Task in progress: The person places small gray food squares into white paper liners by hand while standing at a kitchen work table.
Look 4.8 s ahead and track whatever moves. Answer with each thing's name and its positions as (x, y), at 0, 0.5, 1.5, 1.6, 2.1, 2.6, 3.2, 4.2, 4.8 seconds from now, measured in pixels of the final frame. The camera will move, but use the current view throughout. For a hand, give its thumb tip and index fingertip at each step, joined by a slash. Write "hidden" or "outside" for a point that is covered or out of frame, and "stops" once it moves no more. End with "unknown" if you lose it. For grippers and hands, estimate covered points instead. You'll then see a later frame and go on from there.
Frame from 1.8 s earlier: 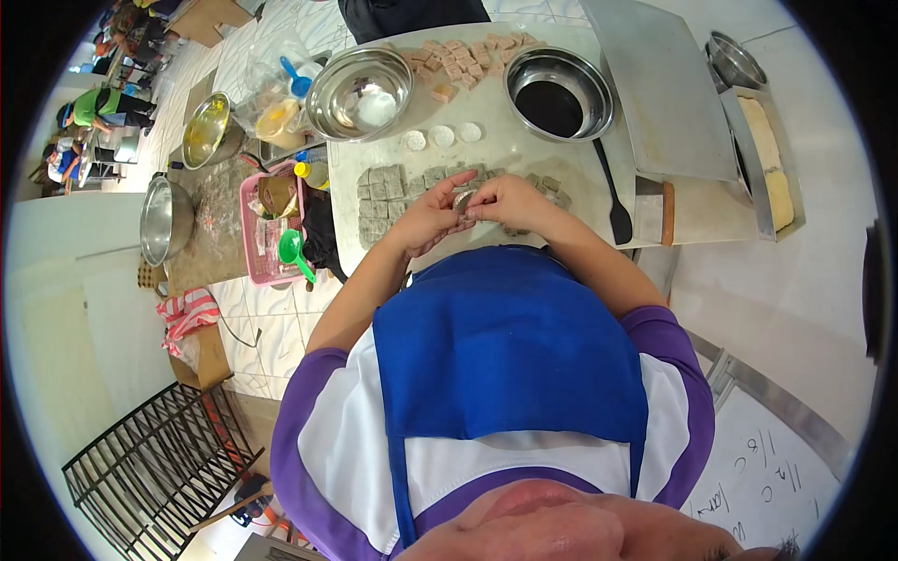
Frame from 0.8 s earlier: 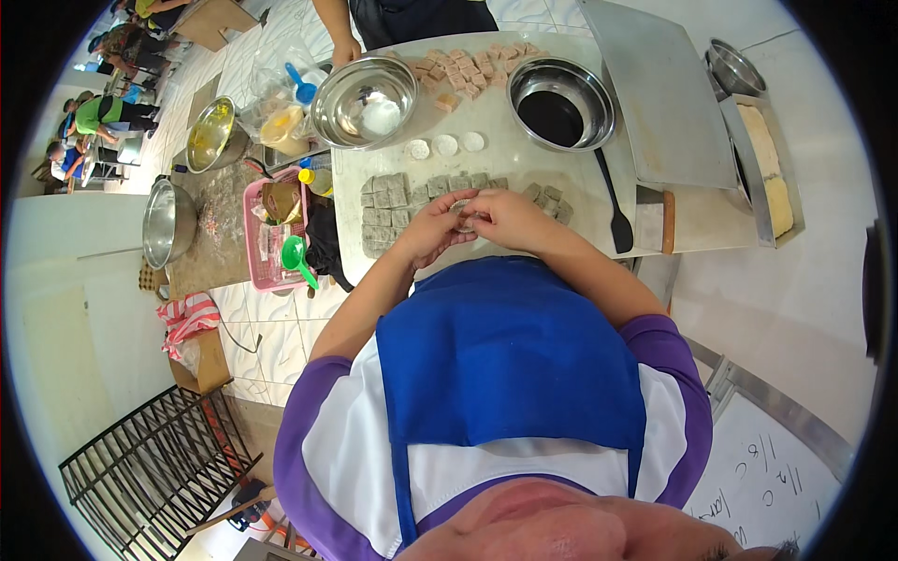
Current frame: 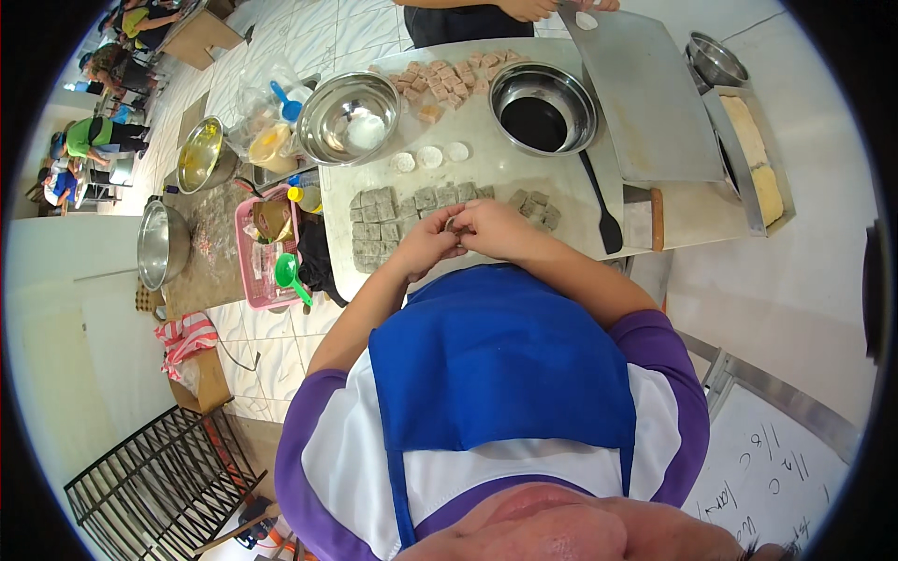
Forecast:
stack of white paper liners: (452, 224) (445, 221) (438, 229) (439, 231) (434, 228) (436, 231) (446, 229) (415, 222) (429, 210)
white paper liner: hidden hidden (455, 194) (453, 194) (450, 195) (452, 208) (453, 209) (485, 147) (482, 150)
left hand: (462, 237)/(468, 209) (454, 235)/(457, 209) (438, 197)/(452, 184) (442, 199)/(452, 185) (443, 205)/(447, 191) (449, 211)/(446, 200) (451, 215)/(449, 204) (406, 225)/(412, 201) (426, 215)/(429, 188)
right hand: (465, 239)/(459, 233) (463, 230)/(462, 223) (466, 217)/(454, 207) (464, 218)/(453, 207) (462, 219)/(459, 208) (464, 211)/(470, 202) (460, 222)/(457, 203) (488, 162)/(486, 157) (459, 207)/(452, 191)

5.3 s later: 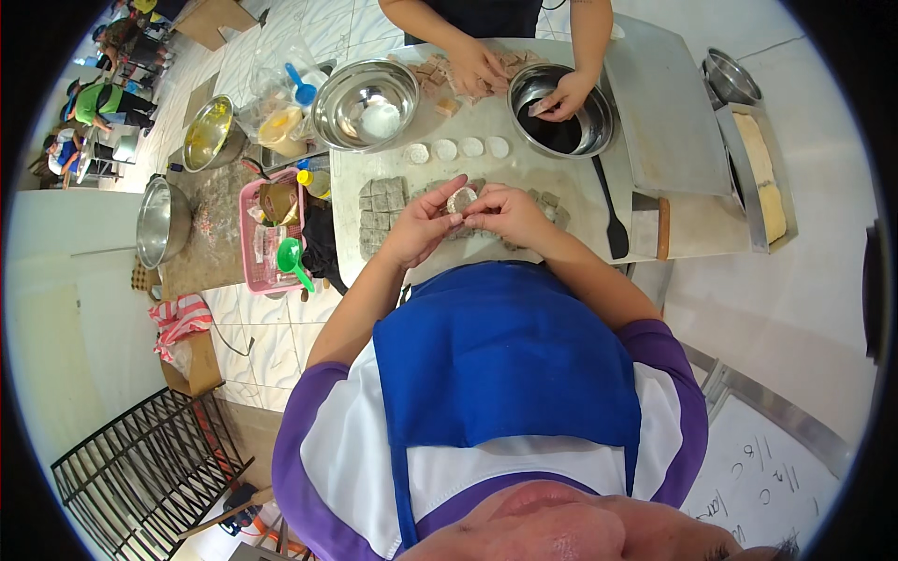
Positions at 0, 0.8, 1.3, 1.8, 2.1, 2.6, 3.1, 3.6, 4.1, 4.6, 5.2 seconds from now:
stack of white paper liners: (462, 202) (461, 214) (461, 214) (462, 215) (463, 220) (463, 217) (466, 222) (473, 217) (475, 215) stops
left hand: (458, 219)/(464, 181) (458, 232)/(467, 193) (457, 231)/(470, 192) (458, 233)/(472, 195) (460, 238)/(475, 200) (460, 234)/(472, 198) (467, 245)/(478, 200) (473, 242)/(485, 197) (476, 240)/(487, 195) stops
right hand: (469, 225)/(466, 216) (469, 224)/(468, 221) (472, 222)/(473, 218) (472, 236)/(467, 227) (473, 238)/(467, 229) (471, 241)/(463, 232) (474, 248)/(467, 236) (478, 244)/(474, 231) (482, 237)/(479, 228) stops

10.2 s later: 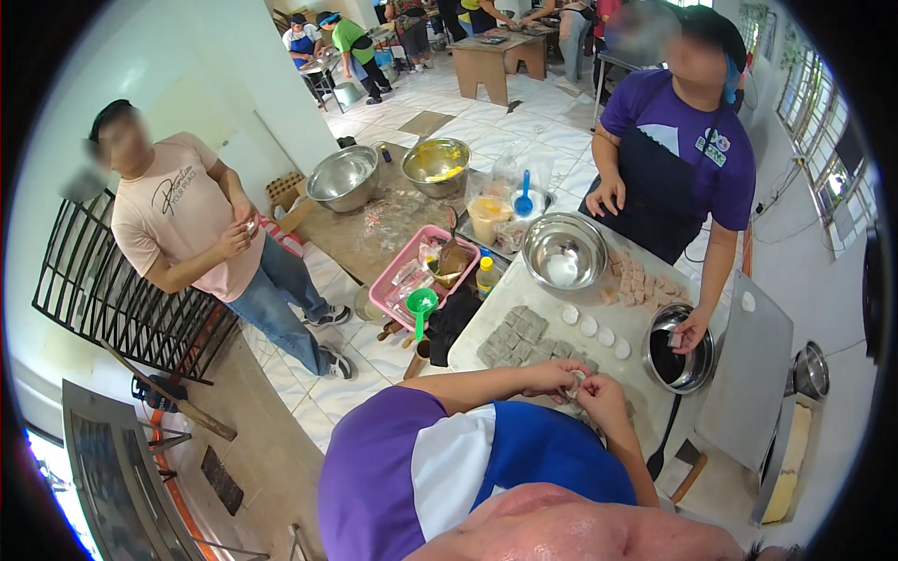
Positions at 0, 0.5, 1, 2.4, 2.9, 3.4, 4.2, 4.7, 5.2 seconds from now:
stack of white paper liners: (574, 380) (580, 375) (580, 379) (559, 376) (559, 374) (558, 375) (552, 385) stops
white paper liner: hidden hidden hidden hidden hidden (601, 382) (588, 366) (581, 366) (581, 363)
left hand: (574, 389)/(589, 380) (580, 385)/(590, 377) (580, 396)/(595, 372) (574, 356)/(581, 366) (568, 355)/(581, 362) (564, 357)/(580, 363) (574, 366)/(583, 365) stops
right hand: (580, 392)/(584, 390) (574, 392)/(575, 388) (576, 395)/(577, 389) (594, 379)/(596, 374) (598, 377)/(600, 369) (593, 379)/(598, 373) (583, 388)/(585, 377) stops

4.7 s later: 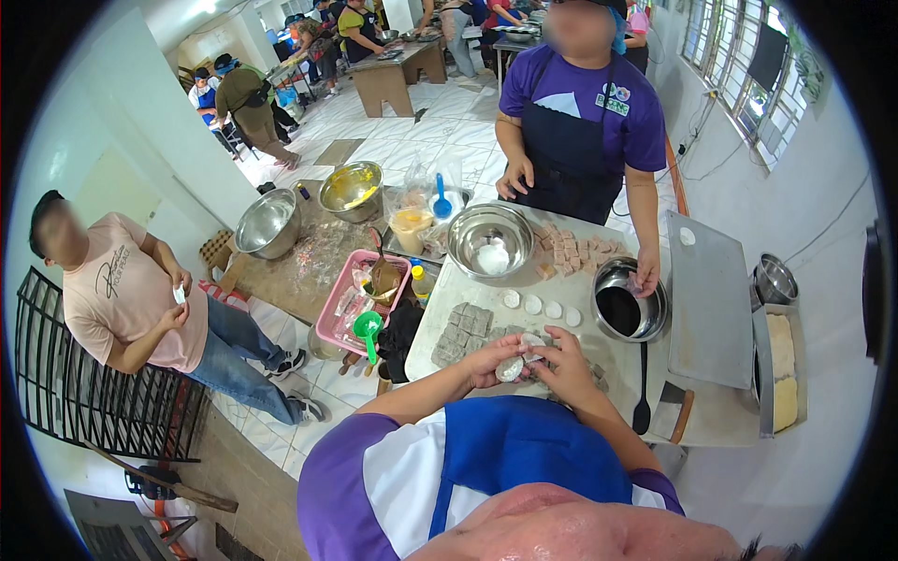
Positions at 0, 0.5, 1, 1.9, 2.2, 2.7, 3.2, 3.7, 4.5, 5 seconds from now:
right hand: (539, 368)/(534, 350) (539, 365)/(537, 352) (567, 346)/(571, 321) (563, 350)/(564, 327) (533, 371)/(531, 348) (530, 377)/(531, 357) (536, 368)/(535, 360) (538, 367)/(539, 359) (541, 362)/(542, 353) (544, 351)/(546, 345)

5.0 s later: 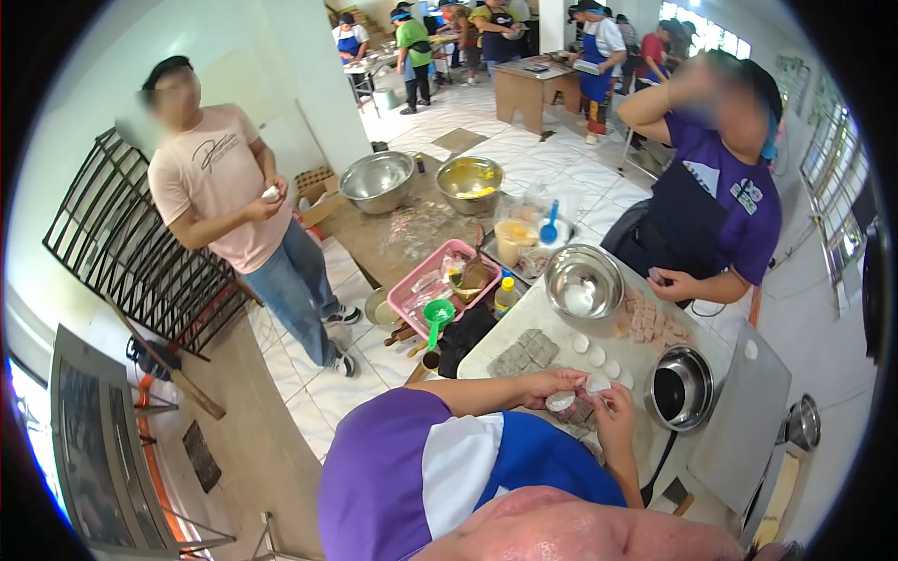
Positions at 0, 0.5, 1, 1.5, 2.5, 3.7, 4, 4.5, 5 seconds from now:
left hand: (581, 382)/(595, 382) (580, 383)/(589, 381) (582, 390)/(590, 388) (575, 395)/(585, 390) (576, 385)/(585, 382) (568, 376)/(581, 363) (579, 373)/(590, 360) (568, 363)/(568, 354) (567, 377)/(576, 366)
right hand: (595, 401)/(598, 397) (587, 406)/(592, 400) (586, 409)/(592, 399) (580, 412)/(586, 403) (598, 408)/(601, 402) (609, 399)/(617, 383) (607, 390)/(615, 378) (595, 372)/(602, 371) (605, 399)/(613, 388)

